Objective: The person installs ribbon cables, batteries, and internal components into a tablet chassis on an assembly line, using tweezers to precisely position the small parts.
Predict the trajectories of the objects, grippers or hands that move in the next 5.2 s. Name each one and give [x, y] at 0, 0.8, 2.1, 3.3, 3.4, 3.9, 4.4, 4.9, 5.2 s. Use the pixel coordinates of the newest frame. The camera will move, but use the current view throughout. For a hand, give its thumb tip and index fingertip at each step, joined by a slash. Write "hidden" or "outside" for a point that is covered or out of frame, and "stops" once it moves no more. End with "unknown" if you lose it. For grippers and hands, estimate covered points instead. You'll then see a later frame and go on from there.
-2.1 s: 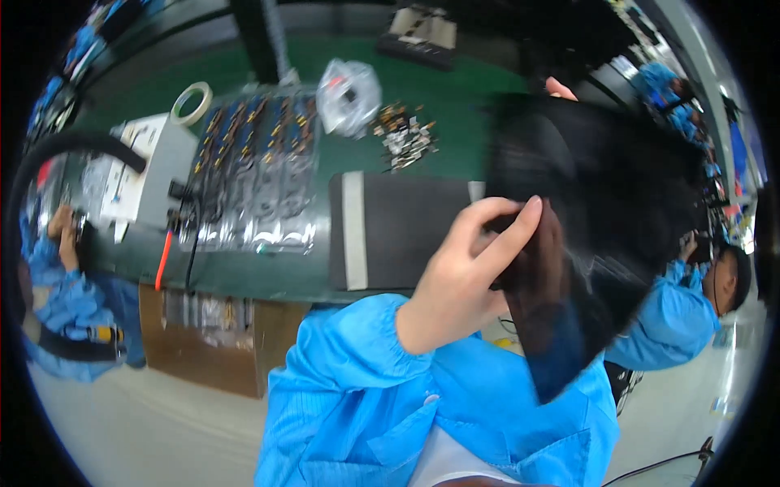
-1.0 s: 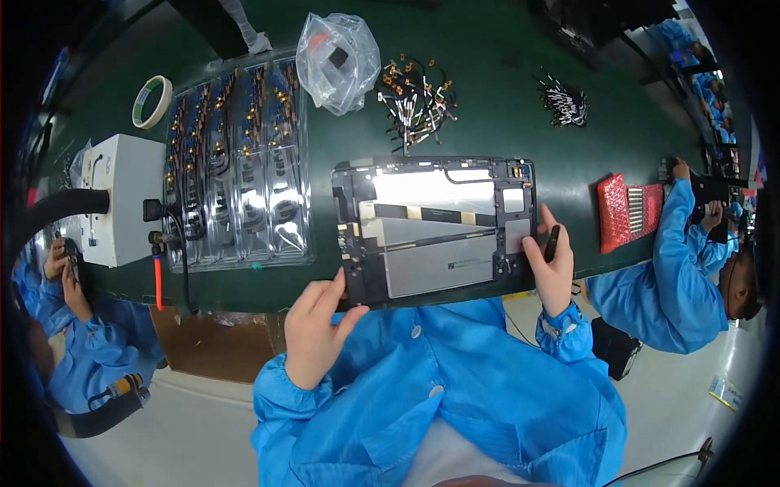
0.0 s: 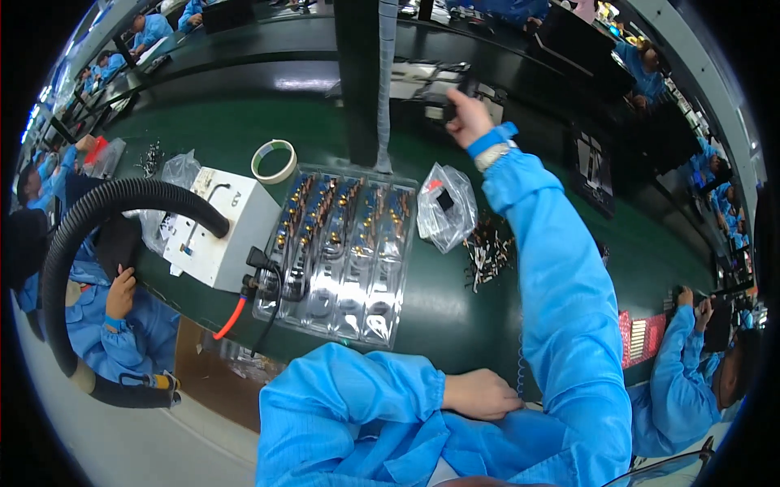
tablet chassis with black screen: [412, 85] [356, 95] [356, 95] hidden hidden hidden hidden hidden hidden
black tweezers: hidden [456, 50] [573, 215] [556, 276] [547, 275] [557, 276] [531, 258] [535, 264] [531, 281]
left hand: [502, 411]/[518, 404] [503, 406]/[516, 402] [512, 276]/[515, 249] [508, 301]/[517, 273] [508, 300]/[517, 273] [508, 298]/[521, 270] [514, 296]/[519, 272] stops
right hand: [451, 88]/[454, 97] [421, 82]/[427, 86] [563, 215]/[566, 212] [542, 277]/[548, 270] [539, 277]/[546, 270] [547, 277]/[546, 268] [526, 261]/[527, 251] [530, 265]/[529, 256] [530, 277]/[526, 262]

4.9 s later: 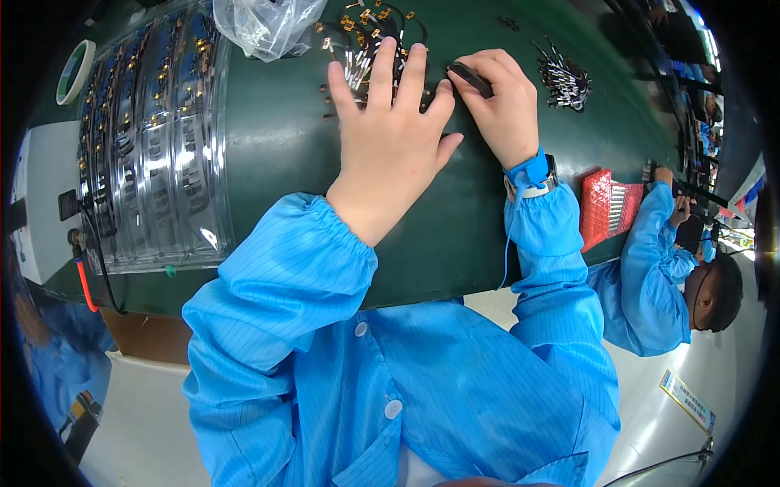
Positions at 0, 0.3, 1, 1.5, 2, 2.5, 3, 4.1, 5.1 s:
black tweezers: [469, 79] [465, 106] [540, 54] [620, 68] [593, 66] [512, 20] [520, 22] [499, 121] [462, 143]
loose pile of gold-tipped ribbon cables: [369, 51] [369, 51] [369, 51] [369, 51] [369, 51] [369, 51] [388, 67] [368, 70] [368, 70]
thin black ribbon cable: [428, 95] [427, 98] [481, 81] [553, 54] [555, 65] hidden hidden hidden hidden
left hand: [445, 134]/[443, 93] [445, 135]/[443, 93] [444, 131]/[443, 99] [425, 132]/[438, 98] [421, 125]/[443, 108] [442, 115]/[474, 95] [414, 122]/[437, 109] [438, 159]/[442, 122] [431, 158]/[449, 119]
right hand: [461, 80]/[457, 65] [462, 99]/[453, 76] [520, 61]/[514, 42] [600, 63]/[594, 50] [581, 63]/[583, 58] [507, 26]/[514, 19] [517, 27]/[524, 20] [478, 120]/[480, 104] [465, 138]/[452, 109]

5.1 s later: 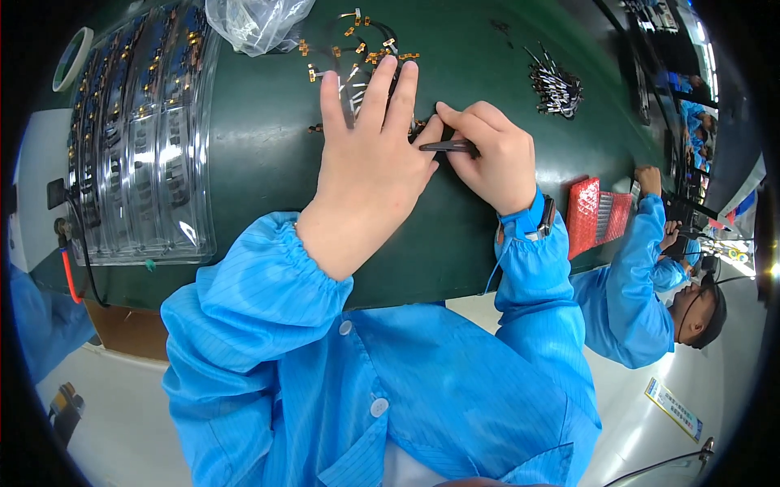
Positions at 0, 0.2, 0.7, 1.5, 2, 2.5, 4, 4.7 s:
black tweezers: [448, 146] [479, 128] [489, 111] [610, 81] [596, 75] [431, 117] [514, 36] [452, 87]
loose pile of gold-tipped ribbon cables: [360, 71] [360, 71] [360, 71] [382, 74] [356, 50] [327, 56] [315, 75] [315, 75]
thin black ribbon cable: [417, 127] [419, 123] [453, 123] [558, 76] hidden hidden hidden hidden
left hand: [416, 161]/[437, 122] [415, 164]/[432, 123] [405, 180]/[437, 140] [410, 166]/[423, 139] [392, 112]/[397, 83] [391, 118]/[394, 66] [404, 141]/[419, 113] [411, 139]/[420, 108]
right hand: [452, 142]/[440, 111] [451, 127]/[447, 98] [479, 110]/[477, 93] [589, 80]/[587, 73] [582, 72]/[581, 62] [469, 124]/[457, 93] [508, 42]/[517, 36] [444, 92]/[446, 79]

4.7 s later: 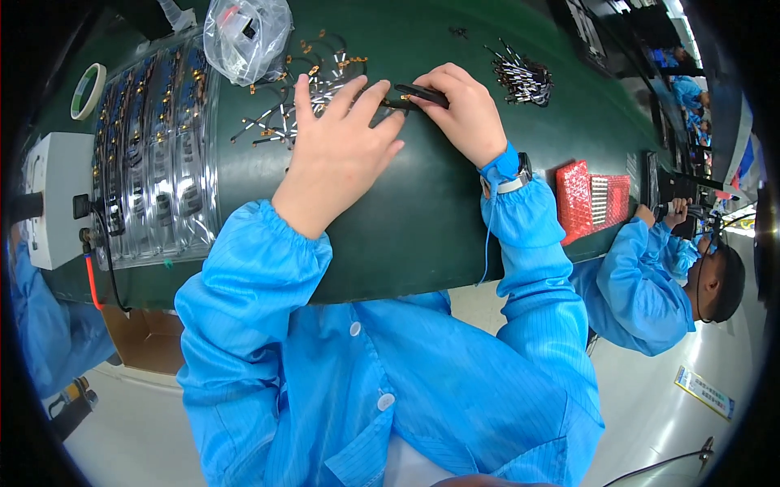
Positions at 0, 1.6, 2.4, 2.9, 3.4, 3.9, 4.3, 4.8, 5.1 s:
black tweezers: [423, 94] [469, 83] [462, 86] [460, 92] [438, 114] [436, 149] [444, 110] [572, 66] [561, 64]
loose pile of gold-tipped ribbon cables: [305, 97] [305, 97] [305, 97] [305, 97] [305, 97] [305, 97] [305, 97] [305, 97] [313, 82]
thin black ribbon cable: [390, 105] [416, 111] [396, 135] [395, 133] [396, 135] [399, 138] [399, 137] [529, 71] hidden
left hand: [390, 143]/[393, 115] [424, 160]/[424, 125] [395, 150]/[406, 134] [404, 159]/[419, 123] [408, 160]/[417, 124] [409, 165]/[422, 124] [412, 166]/[418, 127] [374, 138]/[362, 92] [376, 135]/[367, 90]
right hand: [417, 99]/[417, 88] [454, 87]/[450, 75] [445, 92]/[447, 79] [446, 94]/[448, 84] [430, 112]/[424, 100] [439, 136]/[421, 112] [428, 114]/[422, 100] [557, 69]/[557, 61] [548, 64]/[549, 56]

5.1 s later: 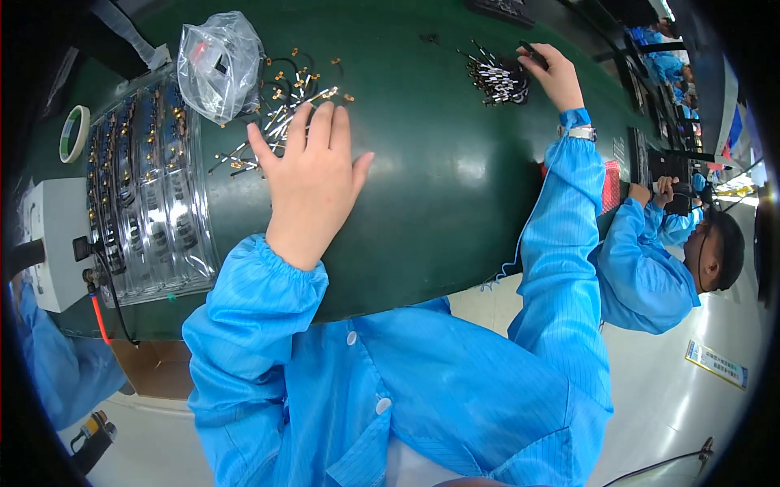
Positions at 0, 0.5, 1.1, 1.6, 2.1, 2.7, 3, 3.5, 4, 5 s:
black tweezers: [534, 56] [446, 36] [364, 91] [399, 67] [452, 80] [449, 84] [431, 85] [441, 102] [433, 83] [416, 117]
loose pile of gold-tipped ribbon cables: [286, 112] [277, 118] [270, 129] stops
thin black ribbon cable: hidden hidden hidden [350, 129] [393, 138] [387, 131] [395, 129] [397, 126] [388, 148] [377, 142]
thin black ribbon cable: hidden hidden hidden hidden hidden [351, 117] [369, 130] hidden hidden hidden
left hand: [355, 155]/[340, 112] [361, 158]/[350, 118] [365, 159]/[350, 118] [369, 172]/[355, 127] [338, 154]/[332, 123] [393, 181]/[381, 140] [407, 192]/[399, 149] [394, 181]/[395, 138] [400, 177]/[409, 138] [391, 168]/[400, 135]
right hand: [521, 58]/[521, 49] [437, 43]/[446, 33] [359, 100]/[363, 86] [375, 88]/[375, 81] [428, 100]/[419, 94] [434, 89]/[435, 78] [423, 88]/[424, 78] [426, 102]/[422, 93] [420, 91]/[423, 82] [407, 122]/[397, 108]

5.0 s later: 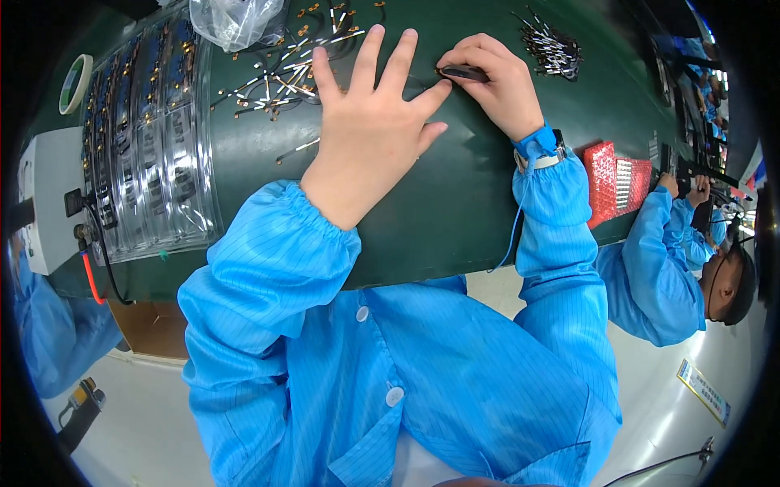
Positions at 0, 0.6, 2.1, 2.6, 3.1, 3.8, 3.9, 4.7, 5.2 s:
black tweezers: [463, 73] [481, 91] [467, 80] [476, 84] [463, 96] [482, 73] [504, 71] [571, 36] outside
thin black ribbon cable: [417, 93] [423, 92] [418, 86] [420, 85] [419, 85] [447, 97] [467, 91] [546, 41] hidden
thin black ribbon cable: hidden hidden hidden hidden hidden [422, 124] [426, 128] [410, 78] [428, 82]
left hand: [430, 123]/[446, 88] [430, 125]/[446, 88] [426, 124]/[440, 88] [429, 124]/[442, 86] [429, 123]/[443, 84] [418, 132]/[432, 95] [415, 130]/[433, 93] [414, 137]/[426, 92] [414, 145]/[433, 106]
right hand: [452, 77]/[443, 60] [463, 94]/[444, 72] [462, 78]/[436, 64] [470, 80]/[439, 67] [469, 81]/[438, 66] [478, 72]/[474, 56] [498, 71]/[493, 52] [573, 44]/[569, 27] outside

